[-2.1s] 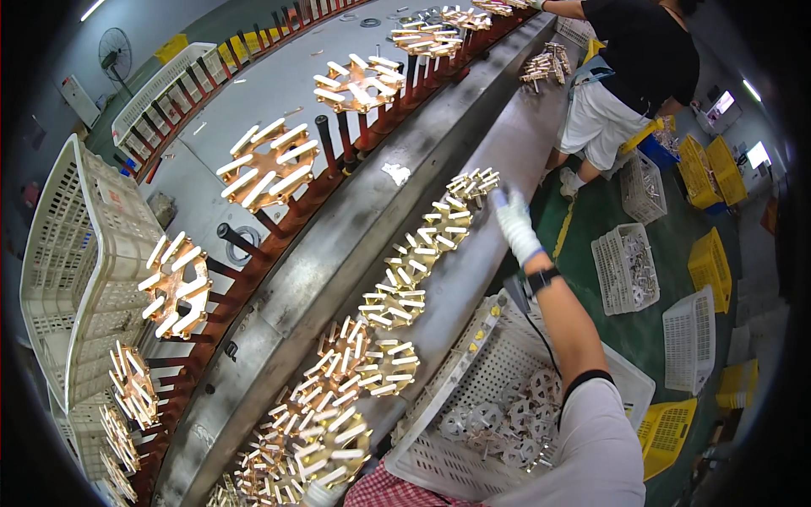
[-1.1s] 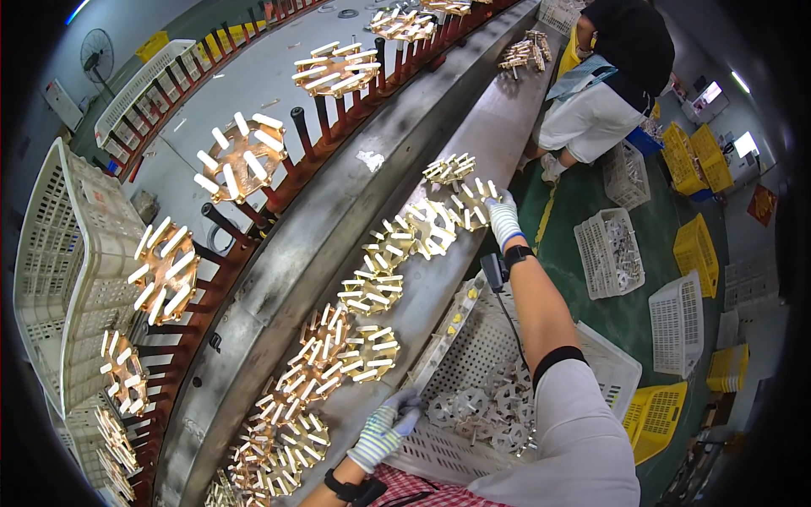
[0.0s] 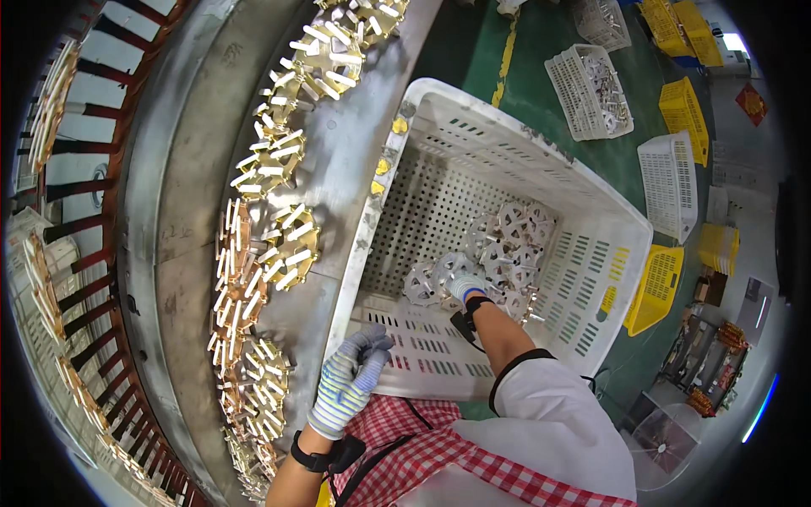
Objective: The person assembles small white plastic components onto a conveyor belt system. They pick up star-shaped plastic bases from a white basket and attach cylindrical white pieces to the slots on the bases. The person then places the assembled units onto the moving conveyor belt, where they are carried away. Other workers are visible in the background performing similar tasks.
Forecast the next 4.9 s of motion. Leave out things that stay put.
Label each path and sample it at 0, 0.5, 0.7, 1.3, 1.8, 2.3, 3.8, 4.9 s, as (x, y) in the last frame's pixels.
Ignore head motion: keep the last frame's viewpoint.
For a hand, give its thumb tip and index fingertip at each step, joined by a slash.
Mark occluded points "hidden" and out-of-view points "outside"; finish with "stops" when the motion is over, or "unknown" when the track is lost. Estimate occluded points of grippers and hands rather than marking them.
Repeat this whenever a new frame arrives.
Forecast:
gold star base with white cylinders: (454, 276) (430, 301) (420, 349) (343, 375) (298, 392) (234, 419) (256, 409) (273, 373)
gold star base with white cylinders: hidden hidden hidden hidden (469, 239) (332, 374) (348, 118) (337, 111)
left hand: (379, 355)/(378, 331) (365, 335)/(401, 318) (366, 353)/(384, 330) (311, 391)/(314, 354) (273, 411)/(277, 379) (296, 408)/(300, 382) (252, 429)/(251, 407) (255, 398)/(272, 367)
right hand: (450, 276)/(458, 273) (444, 333)/(435, 292) (433, 357)/(410, 321) (425, 285)/(428, 279) (473, 246)/(469, 242) (383, 407)/(342, 395) (369, 101)/(372, 80) (295, 304)/(285, 284)

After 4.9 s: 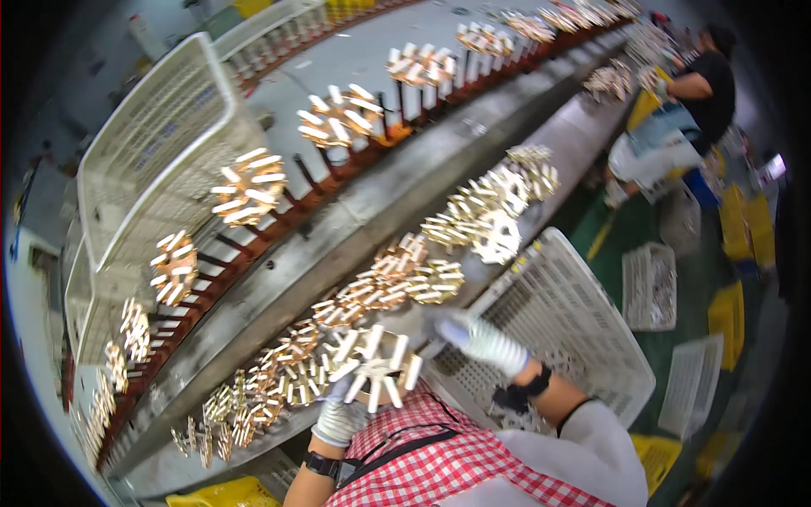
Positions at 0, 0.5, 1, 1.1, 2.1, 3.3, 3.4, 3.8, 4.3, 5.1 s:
large white plastic basket: (551, 336) (551, 336) (551, 336) (551, 336) (551, 336) (551, 336) (551, 336) (551, 336) (551, 336) (535, 381)
gold star base with white cylinders: (375, 365) (391, 333) (349, 342) (344, 344) (332, 359) (333, 351) (334, 353) (330, 348) stops
pale gold star base with white cylinders: hidden hidden hidden hidden hidden (213, 453) (209, 448) (202, 441) (200, 444) hidden
left hand: (347, 373)/(371, 364) (319, 389)/(345, 374) (192, 394)/(189, 383) (155, 373)/(148, 363) (158, 401)/(150, 392) (208, 457)/(211, 455) (205, 453)/(207, 451) (216, 448)/(206, 444) (192, 452)/(194, 454) (222, 401)/(230, 396)
right hand: (443, 324)/(433, 313) (390, 364)/(381, 351) (315, 403)/(308, 384) (305, 410)/(299, 389) (275, 425)/(272, 406) (253, 412)/(265, 399) (250, 411)/(263, 399) (236, 416)/(247, 406) (261, 419)/(267, 410) (419, 416)/(440, 405)

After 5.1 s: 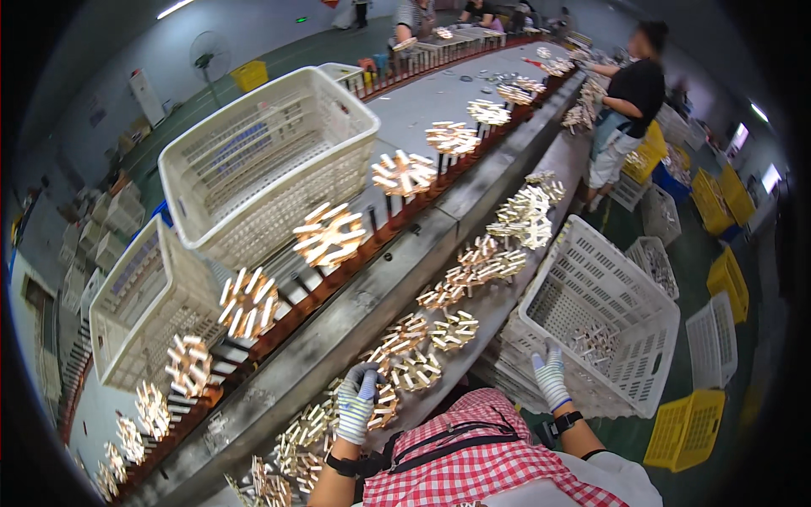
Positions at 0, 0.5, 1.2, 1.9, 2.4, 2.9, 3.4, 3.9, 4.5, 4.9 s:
large white plastic basket: (596, 323) (613, 315) (640, 302) (615, 276) (604, 279) (595, 285) (601, 314) stops
copper star base with white cylinders: hidden hidden hidden (616, 329) (611, 326) (610, 314) (586, 294) (530, 317) (507, 325) (508, 322)
copper star base with white cylinders: hidden hidden hidden hidden hidden hidden hidden (571, 303) (558, 316) (556, 314)
left hand: (371, 371)/(377, 367) (466, 357)/(467, 356) (586, 340)/(582, 340) (580, 330)/(573, 331) (567, 338)/(560, 344) (564, 342)/(559, 346) (560, 334)/(552, 314) (345, 321)/(333, 315) (245, 331)/(222, 331) (220, 349)/(209, 352)
right hand: (534, 357)/(547, 341) (581, 367)/(558, 381) (633, 340)/(629, 345) (614, 338)/(614, 339) (616, 335)/(614, 335) (607, 328)/(605, 325) (562, 322)/(558, 311) (512, 348)/(515, 319) (511, 345)/(503, 327) (519, 340)/(507, 320)

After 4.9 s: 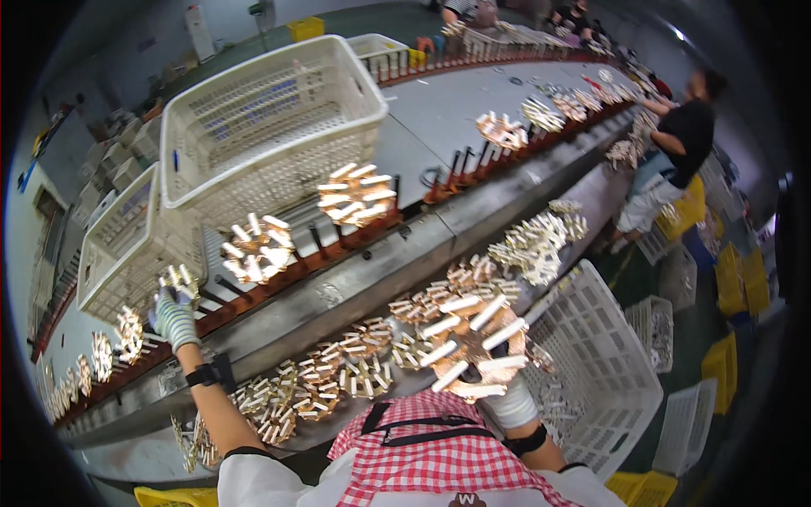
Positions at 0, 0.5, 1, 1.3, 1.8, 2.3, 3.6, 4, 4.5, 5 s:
copper star base with white cylinders: (473, 346) (498, 328) (453, 346) (373, 267) (275, 220) (237, 263) (148, 306) stops
copper star base with white cylinders: (539, 356) (545, 349) (510, 365) (514, 346) (530, 356) (512, 350) (506, 341) (509, 343) (505, 344) (501, 342)
left hand: (182, 290)/(172, 289) (175, 299)/(161, 285) (436, 393)/(447, 375) (351, 270)/(376, 263) (293, 239)/(282, 226) (263, 272)/(252, 266) (238, 246)/(230, 244) (237, 248)/(231, 234) (257, 244)/(253, 244) (212, 264)/(209, 258)
right hand: (489, 374)/(483, 349) (462, 359)/(469, 315) (501, 358)/(473, 345) (487, 356)/(477, 344) (508, 355)/(494, 354) (493, 353)/(481, 353) (485, 346)/(473, 346) (488, 346)/(474, 347) (483, 350)/(472, 350) (480, 350)/(465, 350)

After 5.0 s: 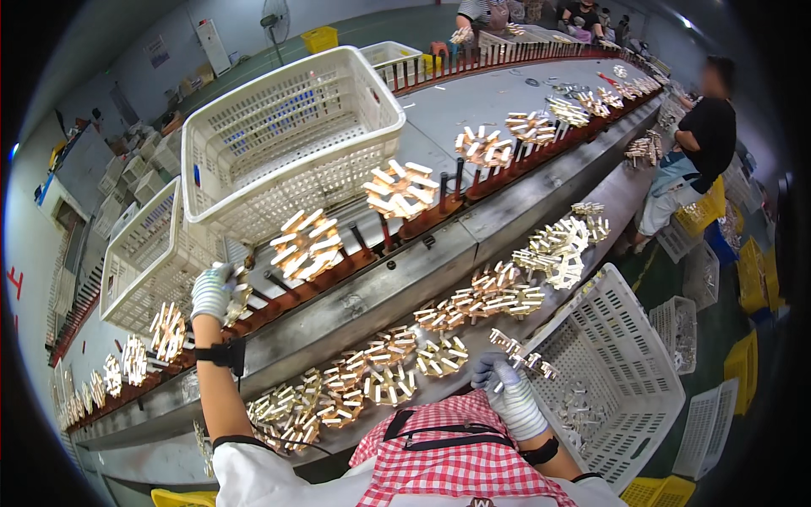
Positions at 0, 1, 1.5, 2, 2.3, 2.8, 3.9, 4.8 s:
copper star base with white cylinders: (522, 354) (529, 392) (505, 353) (506, 386) (505, 383) (490, 394) (394, 340) (405, 359)
gold star base with white cylinders: hidden hidden hidden (610, 412) (612, 423) (609, 408) (560, 336) (469, 385)
silvery star base with white cylinders: hidden hidden hidden hidden hidden hidden (604, 354) (527, 377)
left hand: (234, 278)/(232, 272) (503, 407)/(514, 395) (506, 379)/(514, 368) (516, 393)/(505, 381) (517, 392)/(501, 384) (502, 401)/(495, 401) (408, 360)/(400, 345) (418, 376)/(435, 373)
right hand: (501, 362)/(486, 361) (539, 405)/(524, 402) (611, 381)/(605, 383) (606, 427)/(606, 429) (597, 435)/(602, 428) (604, 411)/(606, 412) (579, 354)/(574, 347) (490, 387)/(472, 371)

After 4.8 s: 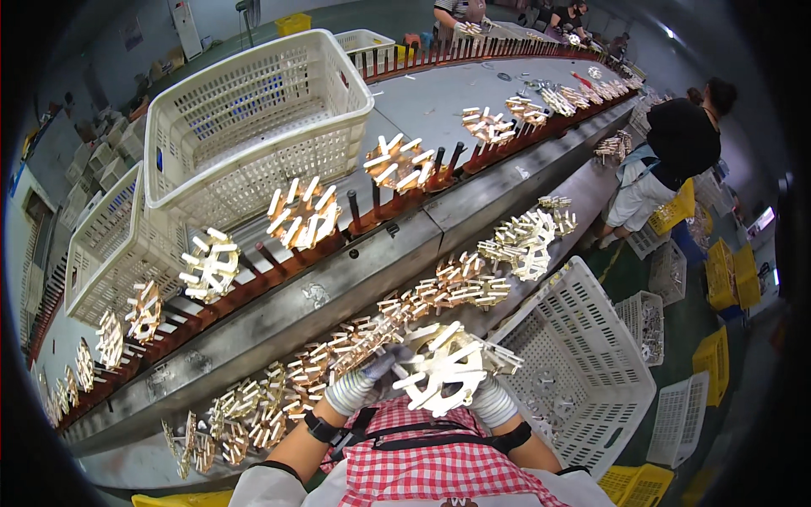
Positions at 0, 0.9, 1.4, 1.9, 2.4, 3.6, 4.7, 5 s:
copper star base with white cylinders: (374, 340) (385, 382) (404, 412) (376, 428) (347, 437) (353, 442) (365, 439) (360, 441)
gold star base with white cylinders: (441, 368) (432, 395) (358, 363) (334, 390) (313, 392) (320, 400) (333, 397) (327, 398)
silvery star base with white cylinders: (501, 357) (481, 364) (421, 335) (393, 356) (378, 372) (384, 377) (396, 370) (389, 372)
left hand: (388, 357)/(405, 355) (382, 412)/(389, 385) (394, 425)/(396, 403) (223, 360)/(222, 345) (185, 271)/(182, 262) (195, 289)/(188, 269) (191, 261)/(190, 251) (180, 292)/(176, 281)
right hand: (463, 368)/(442, 354) (459, 378)/(443, 371) (395, 355)/(376, 366) (372, 382)/(357, 390) (351, 398)/(340, 396) (361, 399)/(346, 400) (377, 396)/(361, 397) (369, 398)/(351, 400)

